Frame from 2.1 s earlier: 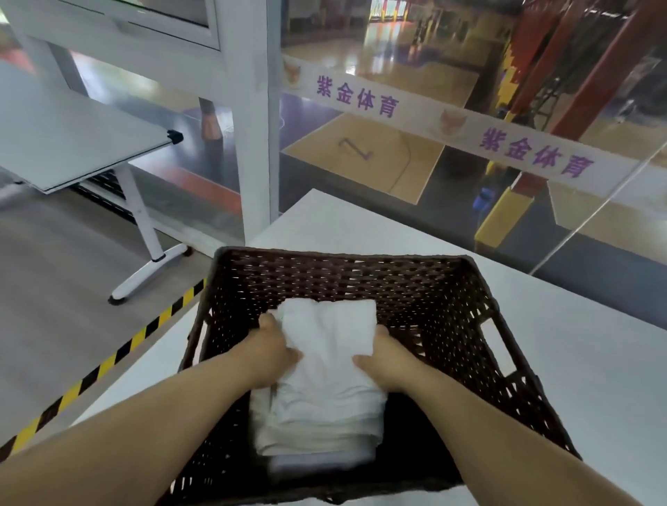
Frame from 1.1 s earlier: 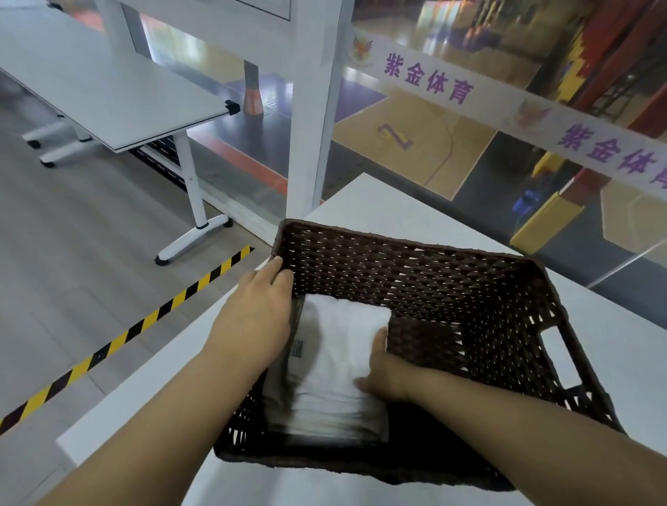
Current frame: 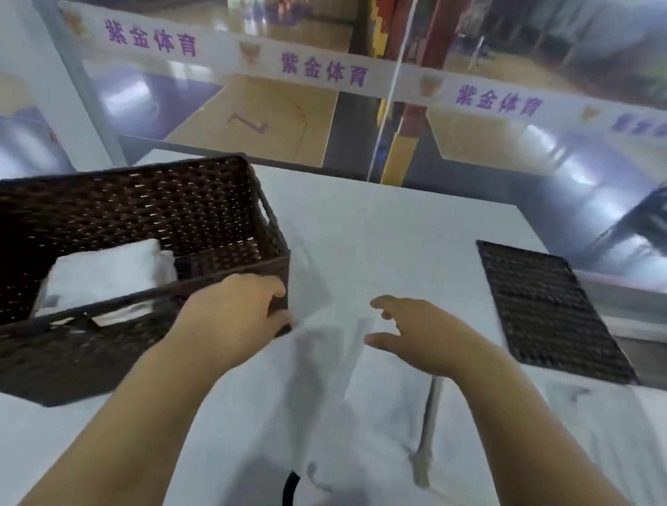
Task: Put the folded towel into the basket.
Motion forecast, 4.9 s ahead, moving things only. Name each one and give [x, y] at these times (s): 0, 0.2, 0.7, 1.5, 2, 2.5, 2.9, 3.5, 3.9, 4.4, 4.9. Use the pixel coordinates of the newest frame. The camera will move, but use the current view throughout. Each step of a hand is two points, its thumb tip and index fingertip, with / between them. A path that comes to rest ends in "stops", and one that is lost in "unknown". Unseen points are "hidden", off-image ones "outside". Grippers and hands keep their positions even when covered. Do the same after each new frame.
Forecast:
stack of folded white towels: [459, 449] [459, 449] [459, 449] [496, 447] [508, 440] [498, 324] [306, 240] [82, 253] [86, 275] [103, 271] [103, 271]
left hand: [298, 302]/[286, 296] [399, 355]/[384, 333] [471, 430]/[463, 395] [503, 438]/[487, 406] [512, 433]/[504, 402] [504, 336]/[502, 295] [280, 247]/[261, 203] [33, 241]/[10, 218] [43, 278]/[39, 263] [134, 219]/[129, 203] [372, 297]/[361, 276]
right hand: [362, 333]/[365, 296] [458, 395]/[454, 359] [527, 451]/[544, 413] [547, 468]/[564, 427] [559, 458]/[582, 418] [539, 350]/[588, 300] [351, 256]/[380, 180] [107, 238]/[125, 182] [119, 268]/[128, 237] [193, 231]/[196, 201] [420, 331]/[420, 296]

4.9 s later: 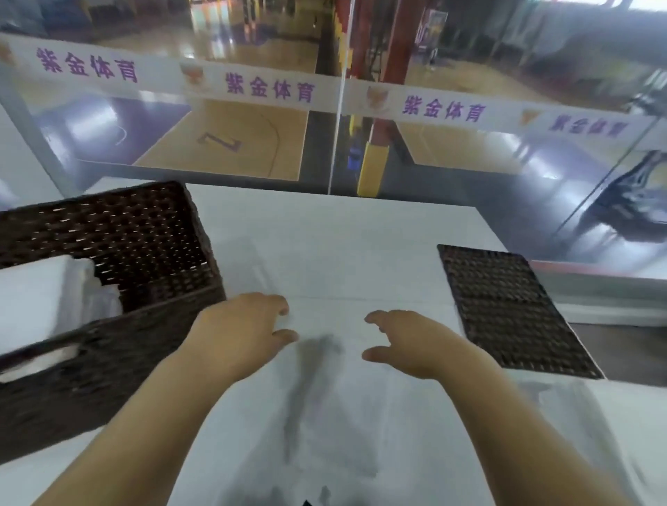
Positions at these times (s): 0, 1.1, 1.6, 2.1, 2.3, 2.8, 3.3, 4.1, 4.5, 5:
stack of folded cream towels with label: [631, 438] [625, 455] [541, 451] [553, 468] [565, 479] [587, 485] [579, 459] [559, 463] [558, 458] [510, 378]
left hand: [303, 320]/[295, 298] [642, 468]/[625, 435] [556, 458]/[508, 403] [584, 496]/[533, 441] outside/[532, 419] outside/[605, 426] [627, 454]/[542, 392] [605, 453]/[553, 420] [568, 440]/[534, 414] [519, 360]/[466, 314]
right hand: [360, 349]/[362, 311] outside [594, 472]/[612, 420] [605, 490]/[622, 450] [607, 504]/[632, 454] outside/[617, 457] [609, 439]/[603, 423] [597, 435]/[586, 434] [616, 478]/[605, 433] [569, 377]/[576, 344]

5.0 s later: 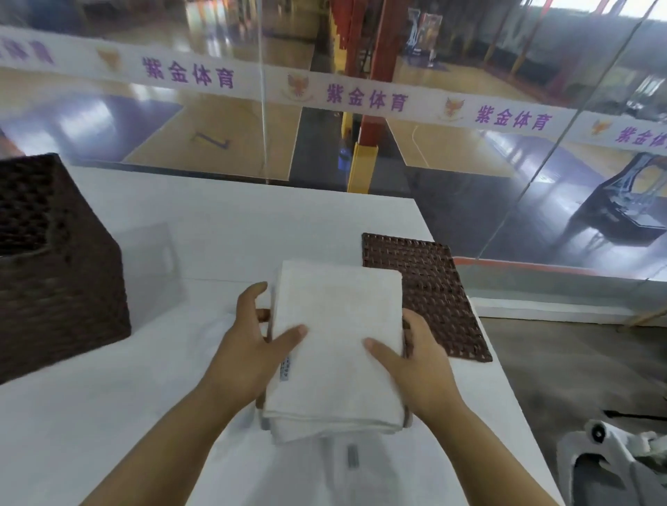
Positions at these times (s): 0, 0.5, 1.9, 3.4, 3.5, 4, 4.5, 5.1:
stack of folded cream towels with label: [336, 344] outside outside hidden hidden hidden hidden outside
stack of folded white towels with labels: [365, 469] [365, 469] [365, 469] [365, 469] [381, 419] [373, 420] [362, 392] [224, 246]
left hand: [304, 318]/[268, 276] outside outside [339, 388]/[328, 373] [363, 405]/[345, 393] [357, 415]/[348, 410] [341, 373]/[321, 350] [205, 253]/[209, 229]
right hand: [367, 338]/[388, 308] [21, 191]/[60, 160] [47, 260]/[44, 260] [396, 397]/[408, 369] [408, 413]/[428, 377] [391, 421]/[424, 400] [385, 393]/[409, 367] [262, 259]/[276, 219]

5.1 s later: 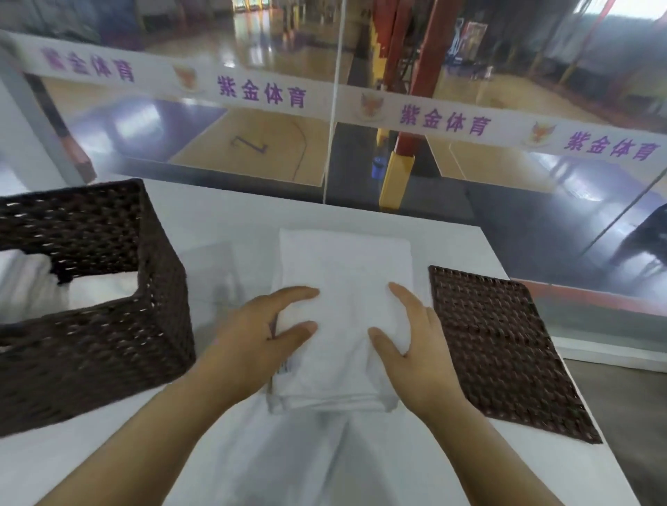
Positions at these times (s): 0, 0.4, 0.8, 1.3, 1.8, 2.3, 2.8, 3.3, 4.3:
stack of folded white towels with labels: [342, 318] [59, 199] [31, 265] [89, 301] [87, 284] stops
thin folded white towel: [292, 459] [292, 459] [292, 459] [292, 459] [292, 459] [292, 459] [306, 445] [314, 438] [85, 179]
dark brown woven basket: [78, 308] [78, 308] [78, 308] [78, 308] [78, 308] [78, 308] [78, 308] [78, 308] [51, 322]
left hand: [317, 323]/[324, 294] [37, 211]/[14, 161] [15, 268]/[8, 239] [62, 312]/[68, 284] outside [210, 394]/[208, 390] [263, 471]/[276, 434] [251, 472]/[259, 445] outside
right hand: [372, 326]/[389, 279] [117, 226]/[140, 146] [64, 262]/[66, 207] [117, 291]/[112, 283] [41, 232]/[64, 194] [281, 403]/[299, 369] [318, 456]/[346, 432] [332, 434]/[345, 417] outside

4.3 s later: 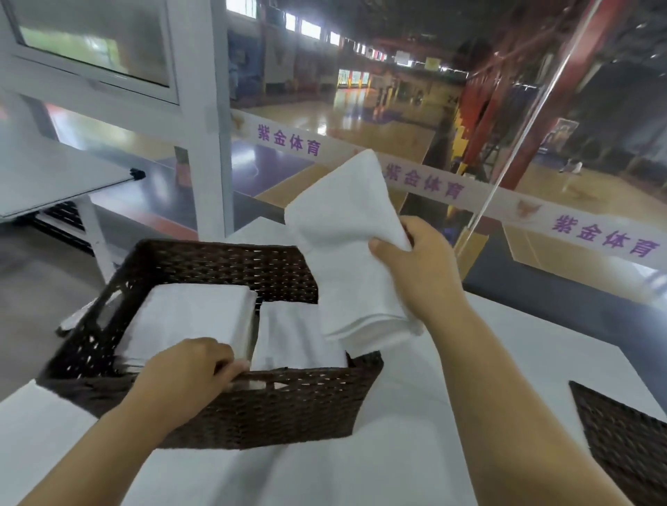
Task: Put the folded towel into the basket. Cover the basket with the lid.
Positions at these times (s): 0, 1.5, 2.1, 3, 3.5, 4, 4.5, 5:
thin folded white towel: [349, 256] [458, 376] stops
dark brown woven basket: [224, 344] [378, 374] [390, 376] [372, 365] stops
dark brown woven lid: [631, 449] [631, 449] [631, 449] [631, 449] [608, 480] outside outside outside
left hand: [250, 358]/[224, 379] [410, 439]/[383, 434] [469, 457]/[448, 423] outside outside outside outside outside
right hand: [375, 236]/[379, 223] [494, 456]/[499, 477] outside outside outside outside outside outside

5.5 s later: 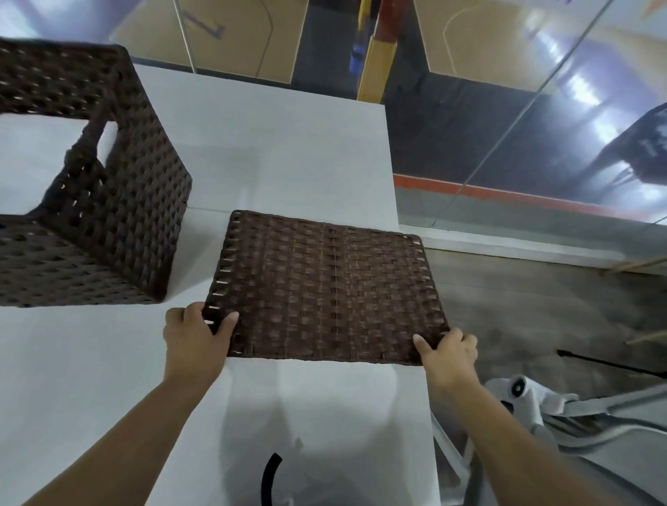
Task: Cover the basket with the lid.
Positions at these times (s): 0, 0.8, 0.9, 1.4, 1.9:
dark brown woven lid: [329, 286] [241, 91] [186, 81] outside outside
left hand: [232, 314]/[208, 312] outside outside outside outside
right hand: [416, 335]/[448, 335] [377, 173]/[421, 168] [318, 152]/[372, 147] outside/[79, 139] outside/[46, 164]

